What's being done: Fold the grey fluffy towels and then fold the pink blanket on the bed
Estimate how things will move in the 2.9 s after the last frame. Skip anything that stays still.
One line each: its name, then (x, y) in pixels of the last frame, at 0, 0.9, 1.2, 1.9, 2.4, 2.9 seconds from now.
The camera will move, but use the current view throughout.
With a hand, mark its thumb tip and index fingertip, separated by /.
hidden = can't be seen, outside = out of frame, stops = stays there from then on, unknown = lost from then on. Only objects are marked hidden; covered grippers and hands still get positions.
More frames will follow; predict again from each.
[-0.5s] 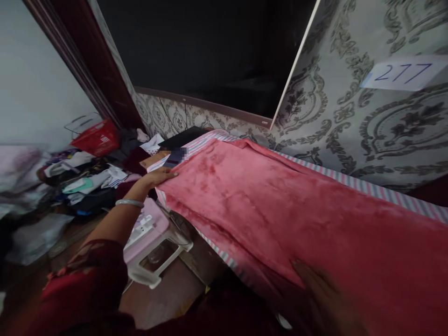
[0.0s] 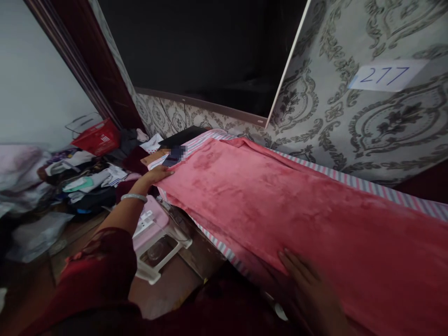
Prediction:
pink fleece blanket: (294, 213) (286, 212) (288, 211) (253, 206) (249, 204) (242, 198)
left hand: (175, 174)/(170, 173) (164, 180)/(161, 183) (163, 180)/(160, 180) (164, 180)/(162, 177) (164, 182)/(161, 182) (167, 177)/(162, 180)
right hand: (293, 279)/(279, 255) (300, 279)/(277, 258) (290, 249)/(282, 247) (237, 152)/(236, 153) (238, 149)/(238, 151) (226, 147)/(228, 147)

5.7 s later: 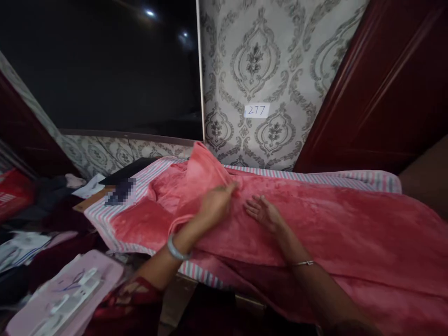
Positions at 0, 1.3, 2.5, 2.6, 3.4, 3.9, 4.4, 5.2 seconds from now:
pink fleece blanket: (287, 224) (301, 223) (297, 221) (298, 221) (293, 221) (284, 214) stops
right hand: (258, 196)/(250, 195) (253, 185)/(256, 174) (255, 202)/(260, 186) (257, 208)/(261, 191) (238, 197)/(240, 183) (235, 197)/(239, 187) (238, 180)/(242, 173) (239, 183)/(244, 177)

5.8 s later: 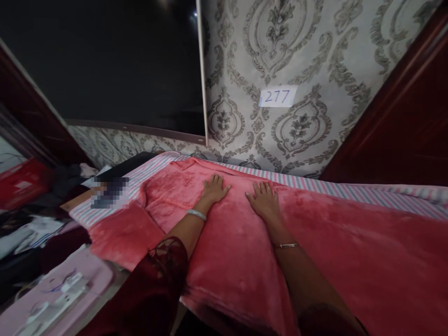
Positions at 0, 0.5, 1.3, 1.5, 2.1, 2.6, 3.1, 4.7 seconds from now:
pink fleece blanket: (307, 247) (307, 247) (307, 247) (307, 247) (324, 273) (296, 256) (284, 239) (157, 235)
left hand: (230, 185)/(222, 177) (227, 199)/(222, 185) (222, 213)/(219, 196) (214, 214)/(211, 196) (180, 255)/(182, 239) (174, 261)/(177, 246) (178, 265)/(182, 251) (102, 233)/(87, 222)
right hand: (249, 192)/(255, 184) (249, 194)/(254, 186) (241, 224)/(250, 205) (246, 231)/(253, 211) (271, 271)/(268, 247) (225, 190)/(213, 183) (211, 186)/(205, 189) (218, 203)/(214, 193)

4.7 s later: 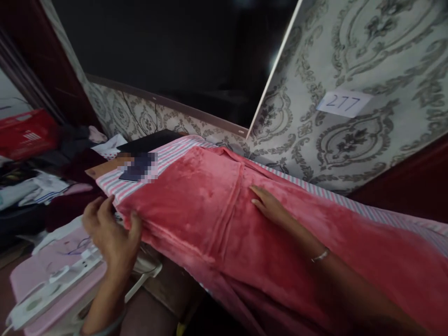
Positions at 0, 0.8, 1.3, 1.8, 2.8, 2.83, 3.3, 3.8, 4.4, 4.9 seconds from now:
pink fleece blanket: (294, 238) (360, 269) (360, 269) (374, 268) (408, 285) (408, 286) (386, 272) (397, 280) (384, 273) outside
left hand: (146, 207)/(129, 192) (240, 258)/(244, 241) (257, 266)/(266, 240) (261, 267)/(288, 256) (255, 261)/(282, 254) (255, 261)/(282, 254) (261, 268)/(292, 264) (265, 273)/(294, 261) (260, 268)/(279, 254) (360, 285)/(375, 281)
right hand: (251, 198)/(246, 187) (288, 298)/(275, 268) (384, 310)/(368, 283) outside outside outside outside outside outside outside

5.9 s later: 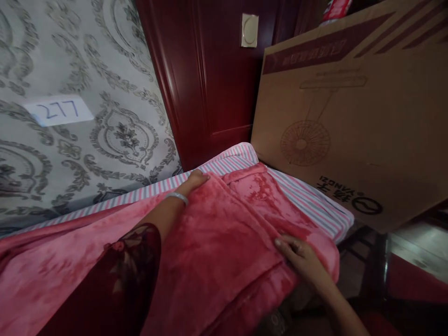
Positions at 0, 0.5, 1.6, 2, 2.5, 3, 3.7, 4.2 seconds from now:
pink fleece blanket: (115, 275) (122, 273) (81, 321) (80, 319) (81, 303) (93, 311) (95, 320) (97, 321)
left hand: (208, 175)/(204, 179) (205, 178)/(205, 180) (156, 195)/(157, 200) (131, 211)/(131, 207) (125, 212)/(128, 213) (125, 212)/(129, 217) (124, 216)/(122, 222) (103, 220)/(102, 228)
right hand: (275, 239)/(283, 255) (275, 242)/(281, 254) (274, 245)/(274, 229) (271, 237)/(268, 223) (222, 182)/(221, 179) unknown

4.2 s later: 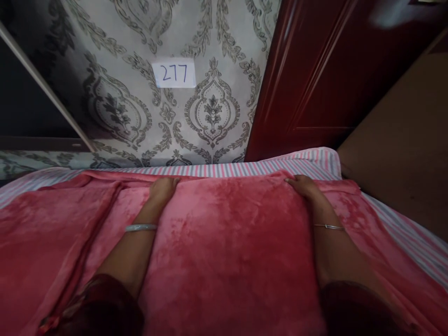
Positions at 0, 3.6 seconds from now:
pink fleece blanket: (165, 257) (164, 241)
left hand: (177, 178)/(173, 184) (185, 168)/(180, 169)
right hand: (282, 179)/(287, 182) (341, 243)/(336, 240)

